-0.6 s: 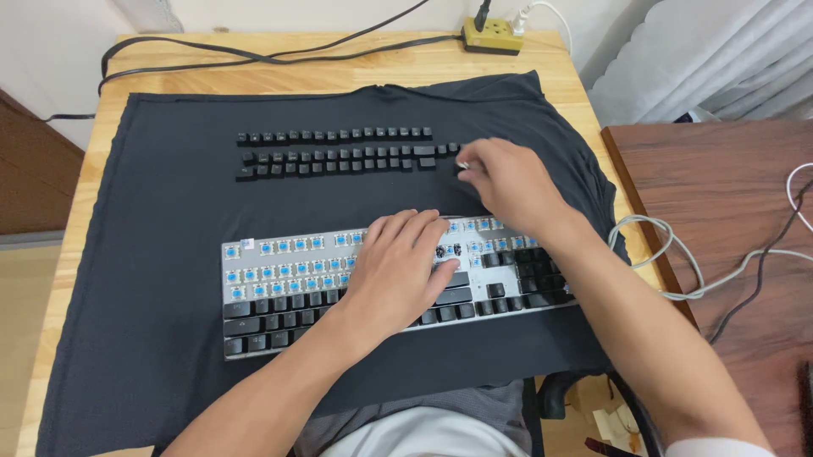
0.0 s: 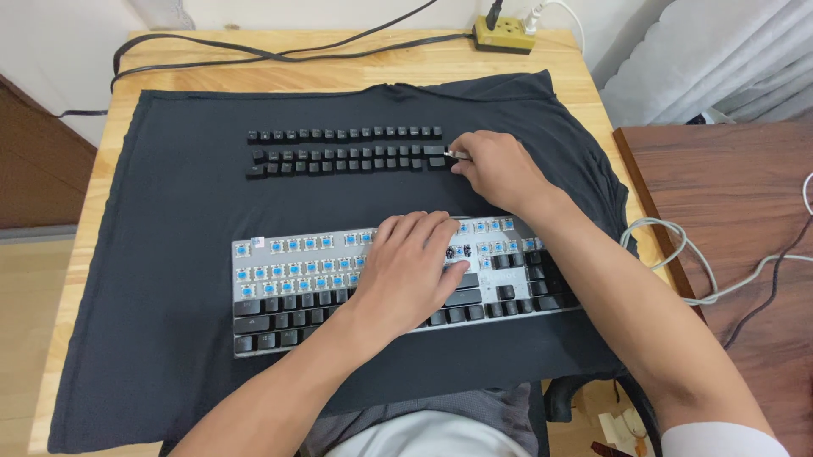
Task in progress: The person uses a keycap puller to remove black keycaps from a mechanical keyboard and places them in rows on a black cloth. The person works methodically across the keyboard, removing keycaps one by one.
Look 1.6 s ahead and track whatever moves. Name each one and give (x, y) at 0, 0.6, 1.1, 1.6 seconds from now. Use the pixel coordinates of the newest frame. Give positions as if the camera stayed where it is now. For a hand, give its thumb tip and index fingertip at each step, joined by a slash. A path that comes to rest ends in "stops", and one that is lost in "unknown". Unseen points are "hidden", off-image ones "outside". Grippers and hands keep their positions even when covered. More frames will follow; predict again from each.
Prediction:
metal keycap puller: (457, 155) (552, 186) (542, 230) (506, 269)
left hand: (460, 264)/(456, 224) (462, 265)/(459, 229) (503, 300)/(489, 258) (504, 299)/(490, 259)
right hand: (458, 165)/(458, 151) (543, 189)/(530, 183) (531, 236)/(532, 233) (504, 262)/(491, 262)

